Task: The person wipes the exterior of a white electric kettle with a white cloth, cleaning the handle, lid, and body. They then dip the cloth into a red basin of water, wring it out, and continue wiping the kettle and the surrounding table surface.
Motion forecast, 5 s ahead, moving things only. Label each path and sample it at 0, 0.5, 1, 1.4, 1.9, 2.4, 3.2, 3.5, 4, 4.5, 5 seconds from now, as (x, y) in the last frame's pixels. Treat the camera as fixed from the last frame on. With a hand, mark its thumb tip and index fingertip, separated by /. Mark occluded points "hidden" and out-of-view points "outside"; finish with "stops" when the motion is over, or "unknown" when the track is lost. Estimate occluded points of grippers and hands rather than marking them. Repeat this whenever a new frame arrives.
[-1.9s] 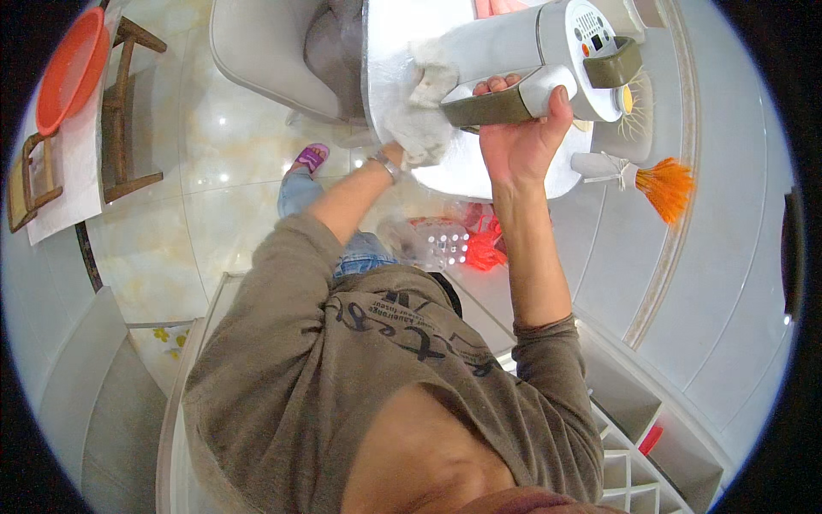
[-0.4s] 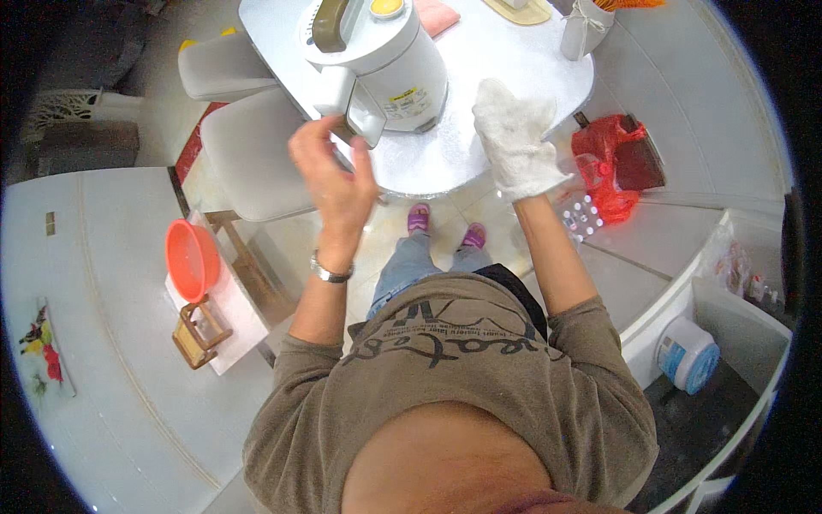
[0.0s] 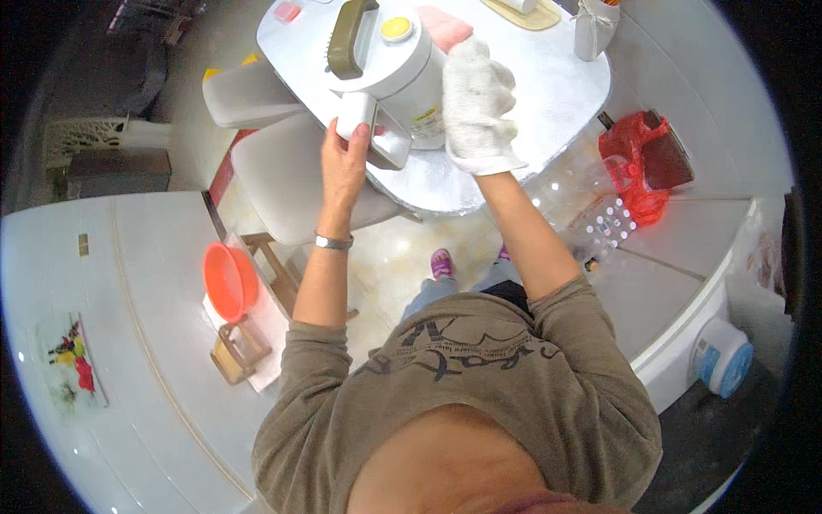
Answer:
white electric kettle with olive handles: (401, 80) (392, 74) (391, 78) (380, 79) (384, 76) (381, 81) (383, 81) (382, 82) (379, 85) (383, 81) (387, 76)
white wiping cloth: (479, 107) (433, 96) (460, 80) (443, 105) (421, 142) (422, 161) (430, 155) (426, 157) (429, 156) (428, 159) (427, 129)
left hand: (364, 122)/(363, 118) (354, 128)/(375, 115) (346, 132)/(377, 116) (343, 132)/(376, 117) (342, 124)/(375, 107) (348, 117)/(385, 107) (359, 117)/(395, 107) (357, 116)/(393, 109) (363, 124)/(391, 115) (375, 132)/(391, 118) (379, 124)/(380, 117)
right hand: (447, 106)/(452, 85) (389, 91)/(401, 78) (424, 46)/(434, 24) (416, 95)/(433, 72) (398, 136)/(400, 111) (394, 143)/(397, 120) (402, 143)/(398, 122) (399, 143)/(393, 123) (402, 140)/(396, 119) (405, 142)/(399, 124) (395, 136)/(405, 111)

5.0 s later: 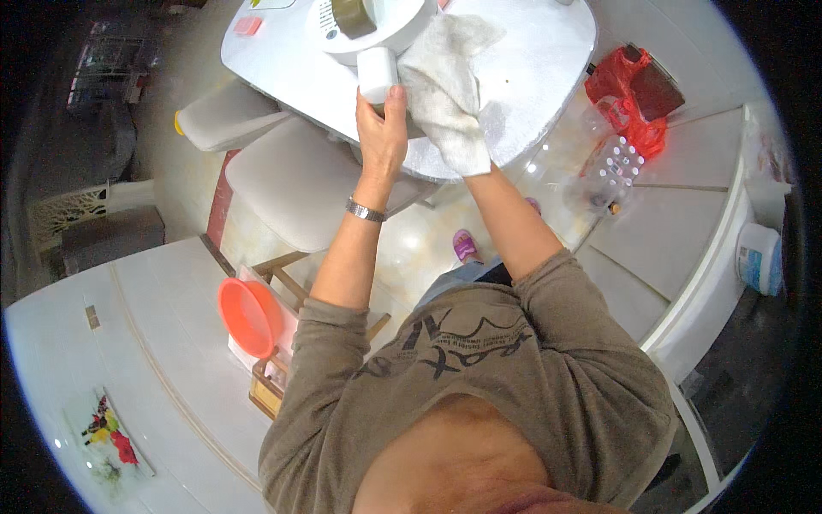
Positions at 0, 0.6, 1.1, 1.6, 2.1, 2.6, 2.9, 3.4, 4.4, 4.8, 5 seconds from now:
white wiping cloth: (446, 90) (443, 81) (440, 82) (446, 85) (446, 83) (452, 74) (449, 65) (459, 65) (437, 40) (424, 57) (440, 48)
left hand: (399, 88)/(393, 86) (399, 86)/(407, 108) (396, 83)/(403, 107) (397, 85)/(407, 104) (399, 83)/(409, 105) (394, 84)/(412, 112) (393, 86)/(411, 114) (396, 87)/(410, 110) (384, 104)/(396, 108) (397, 109)/(390, 111) (401, 105)/(394, 115)
right hand: (413, 103)/(416, 76) (408, 82)/(409, 65) (404, 89)/(404, 73) (410, 86)/(408, 75) (408, 82)/(405, 72) (425, 70)/(425, 59) (423, 63)/(422, 54) (425, 53)/(425, 45) (419, 34)/(421, 30) (411, 75)/(410, 69) (434, 52)/(431, 50)

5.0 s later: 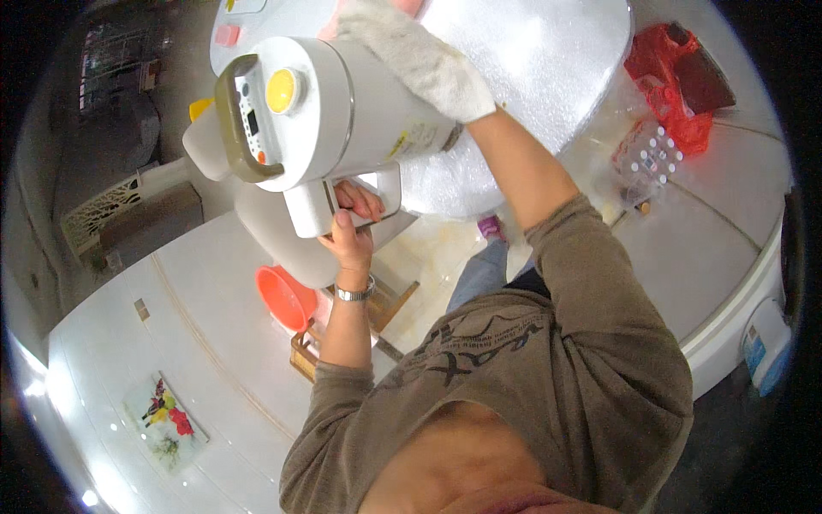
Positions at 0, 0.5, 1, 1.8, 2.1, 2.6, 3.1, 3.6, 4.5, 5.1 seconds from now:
white electric kettle with olive handles: (347, 113) (344, 113) (346, 114) (351, 119) (359, 130) (364, 127) (359, 121) (357, 122) (363, 131) (347, 125)
white wiping cloth: (417, 62) (432, 143) (454, 116) (437, 132) (436, 161) (429, 179) (450, 128) (442, 150) (421, 182) (434, 66)
left hand: (345, 209)/(349, 201) (331, 208)/(341, 197) (338, 203)/(348, 195) (334, 188)/(350, 187) (335, 182)/(352, 190) (335, 171)/(350, 180) (334, 173)/(352, 179) (335, 179)/(352, 184) (344, 179)/(357, 179) (343, 184)/(351, 191)
right hand: (408, 71)/(409, 64) (375, 149)/(377, 138) (411, 116)/(413, 109) (398, 127)/(402, 112) (404, 159)/(403, 146) (410, 168)/(408, 159) (454, 123)/(460, 102) (445, 147)/(447, 129) (422, 186)/(429, 162) (417, 84)/(413, 52)

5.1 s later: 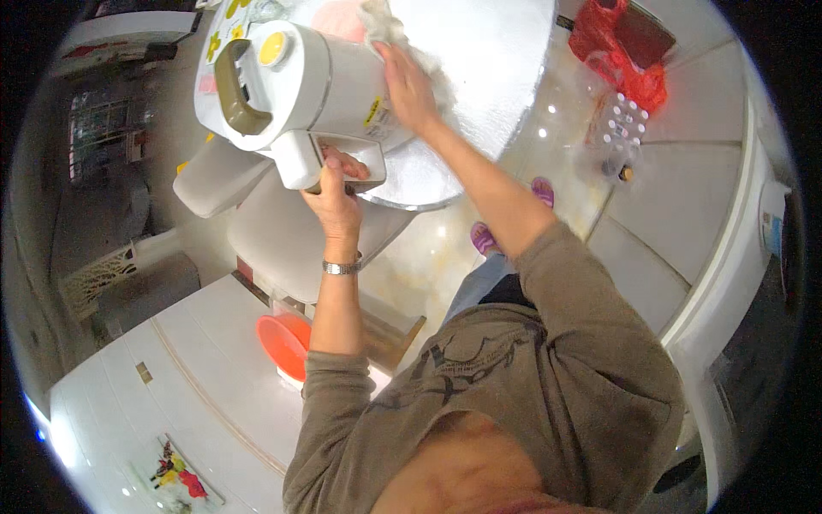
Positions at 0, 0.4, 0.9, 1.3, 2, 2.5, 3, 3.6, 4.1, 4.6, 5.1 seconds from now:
white electric kettle with olive handles: (331, 95) (338, 93) (335, 98) (344, 129) (330, 138) (329, 129) (322, 126) (325, 126) (324, 122) (327, 113) (319, 115)
white wiping cloth: (401, 49) (428, 71) (407, 62) (439, 84) (395, 84) (370, 64) (347, 61) (337, 95) (338, 71) (352, 64) (345, 72)
left hand: (332, 151)/(341, 161) (324, 172)/(327, 166) (310, 171)/(298, 163) (289, 212)/(276, 181) (280, 214)/(269, 195) (287, 214)/(278, 188) (290, 211)/(279, 186) (295, 203)/(281, 175) stops
right hand: (389, 63)/(382, 43) (418, 79)/(411, 62) (410, 57)/(405, 44) (440, 70)/(439, 53) (386, 79)/(382, 80) (360, 68)/(358, 77) (332, 58)/(329, 56) (327, 140)/(326, 130) (328, 83)/(331, 73) (284, 34)/(282, 33) (312, 57)/(296, 31)

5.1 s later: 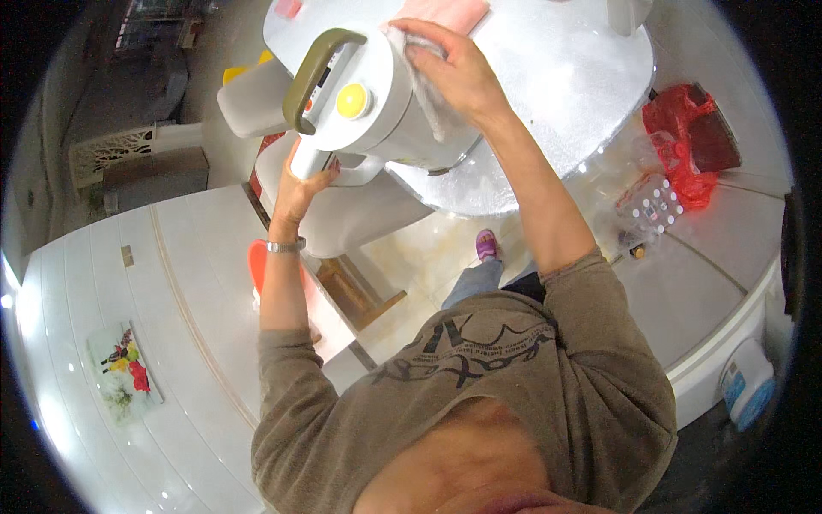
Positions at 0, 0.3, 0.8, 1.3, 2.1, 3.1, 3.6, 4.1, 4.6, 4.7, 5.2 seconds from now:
white electric kettle with olive handles: (385, 103) (387, 102) (385, 99) (386, 95) (389, 92) (380, 95) (381, 94) (383, 93) (384, 90) (382, 90) (392, 83)
white wiping cloth: (426, 87) (433, 102) (437, 102) (444, 108) (437, 90) (427, 95) (432, 111) (438, 99) (422, 80) (403, 29) (406, 24)
left hand: (336, 173)/(328, 139) (336, 171)/(329, 138) (340, 169)/(331, 135) (340, 168)/(332, 134) (312, 109)/(286, 88) (308, 92)/(295, 80) (309, 91)/(298, 80) (309, 89)/(298, 77) stops
right hand: (401, 61)/(395, 26) (400, 66)/(395, 37) (406, 51)/(405, 33) (398, 52)/(400, 38) (402, 50)/(402, 36) (397, 55)/(394, 44) (397, 53)/(395, 41) (393, 43)/(393, 33) (392, 34)/(395, 21) (385, 50)/(389, 30) (328, 19)/(323, 25)

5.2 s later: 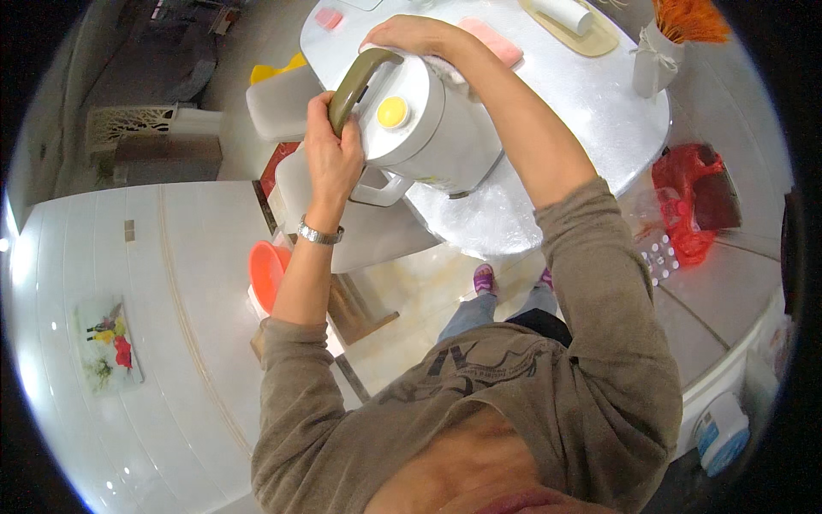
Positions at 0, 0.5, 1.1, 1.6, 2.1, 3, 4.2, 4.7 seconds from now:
white electric kettle with olive handles: (421, 126) (408, 130) (406, 133) (413, 143) (410, 144) (403, 145) (408, 143) (394, 152)
white wiping cloth: (439, 67) (456, 86) (437, 126) (410, 27) (517, 145) (425, 134) (457, 86) (416, 78)
left hand: (344, 118)/(335, 100) (344, 121)/(332, 104) (353, 111)/(338, 93) (365, 110)/(347, 89) (367, 106)/(350, 85) (369, 113)/(352, 91) (360, 117)/(342, 82) (374, 159)/(350, 140)
right hand: (369, 50)/(361, 54) (432, 102)/(429, 75) (389, 165)/(383, 148) (421, 86)/(401, 72) (492, 72)/(487, 57) (392, 130)/(412, 77) (465, 48)/(456, 43) (379, 120)/(389, 101)

